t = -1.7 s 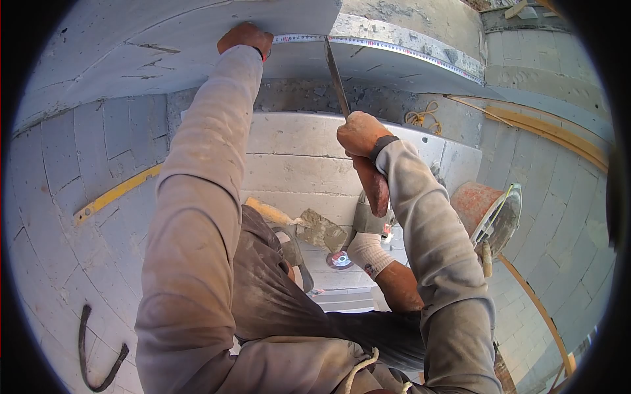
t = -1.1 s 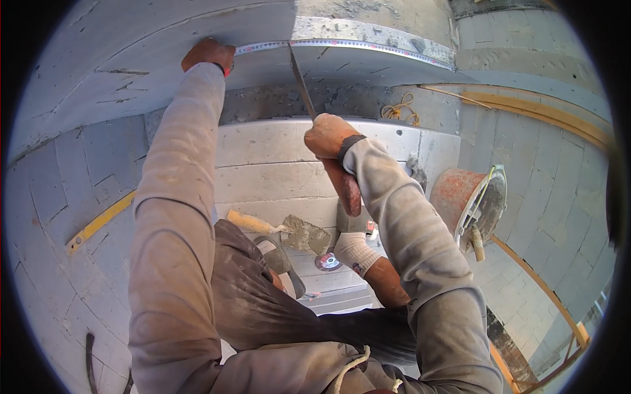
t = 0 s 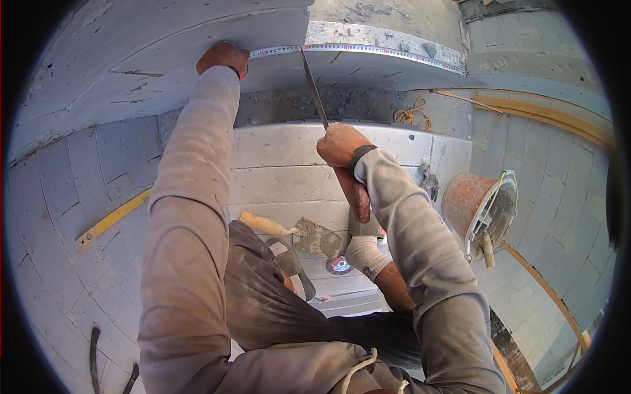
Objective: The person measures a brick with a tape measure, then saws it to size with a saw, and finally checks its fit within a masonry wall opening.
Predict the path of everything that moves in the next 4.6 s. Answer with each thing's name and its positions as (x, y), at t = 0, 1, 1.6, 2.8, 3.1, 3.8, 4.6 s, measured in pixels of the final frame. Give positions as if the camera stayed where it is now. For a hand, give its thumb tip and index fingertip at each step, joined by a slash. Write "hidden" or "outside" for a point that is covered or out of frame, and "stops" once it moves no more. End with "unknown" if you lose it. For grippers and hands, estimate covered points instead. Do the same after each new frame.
red tape measure: (335, 47) (331, 48) (299, 90) (288, 93) (287, 92) (283, 96) (278, 100)
hand saw with wooden handle: (325, 123) (318, 118) (325, 125) (316, 113) (314, 114) (316, 113) (314, 118)
left hand: (241, 53)/(235, 58) (242, 55)/(233, 61) (237, 98)/(229, 103) (220, 108)/(213, 116) (220, 109)/(213, 116) (216, 114)/(209, 118) (214, 117)/(209, 122)
right hand: (327, 151)/(328, 150) (317, 144)/(322, 144) (325, 156)/(330, 153) (315, 137)/(322, 141) stops

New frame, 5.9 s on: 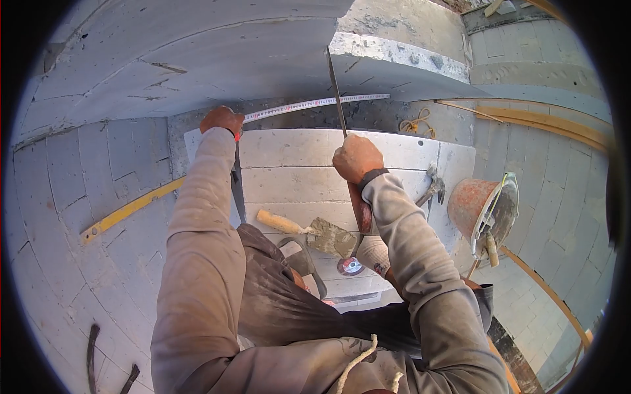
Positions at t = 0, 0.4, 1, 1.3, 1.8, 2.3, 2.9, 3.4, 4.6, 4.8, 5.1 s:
red tape measure: (304, 105) (318, 116) (324, 137) (343, 120) (282, 176) (314, 198) (539, 269) hidden hidden hidden hidden
hand saw with wooden handle: (343, 126) (360, 137) (358, 121) (460, 128) hidden hidden hidden hidden hidden hidden hidden
left hand: (238, 116)/(230, 121) (242, 120)/(231, 123) (239, 160)/(223, 161) (257, 150)/(236, 158) (293, 163)/(265, 157) (317, 192)/(294, 186) (582, 223)/(525, 185) unknown
right hand: (343, 156)/(346, 157) (360, 169)/(360, 167) (358, 150)/(358, 147) (471, 166)/(466, 155) (449, 219)/(453, 214) (449, 181)/(455, 177) (582, 276)/(559, 217) unknown

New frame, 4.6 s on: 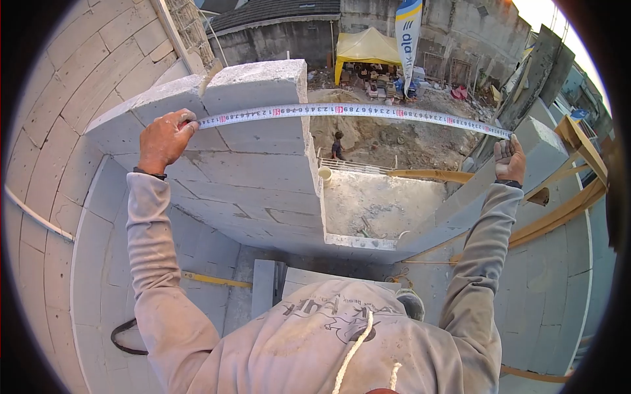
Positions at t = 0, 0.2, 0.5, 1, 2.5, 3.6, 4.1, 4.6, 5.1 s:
red tape measure: (335, 109) (344, 114) (347, 113) (342, 102) (279, 104) (266, 105) (304, 139) (296, 269) (276, 275)
left hand: (195, 125)/(190, 123) (213, 132)/(208, 130) (216, 130)/(211, 125) (213, 113)/(209, 109) (211, 110)/(210, 104) (208, 111)/(210, 105) (226, 160)/(224, 157) (251, 302)/(251, 303) (225, 328)/(225, 329)
right hand: (513, 137)/(510, 138) (519, 141)/(514, 140) (523, 134)/(511, 135) (517, 134)/(511, 136) (290, 85)/(300, 81) (290, 89)/(301, 81) (291, 83)/(303, 82) (319, 76)/(337, 67) (295, 108)/(308, 106)

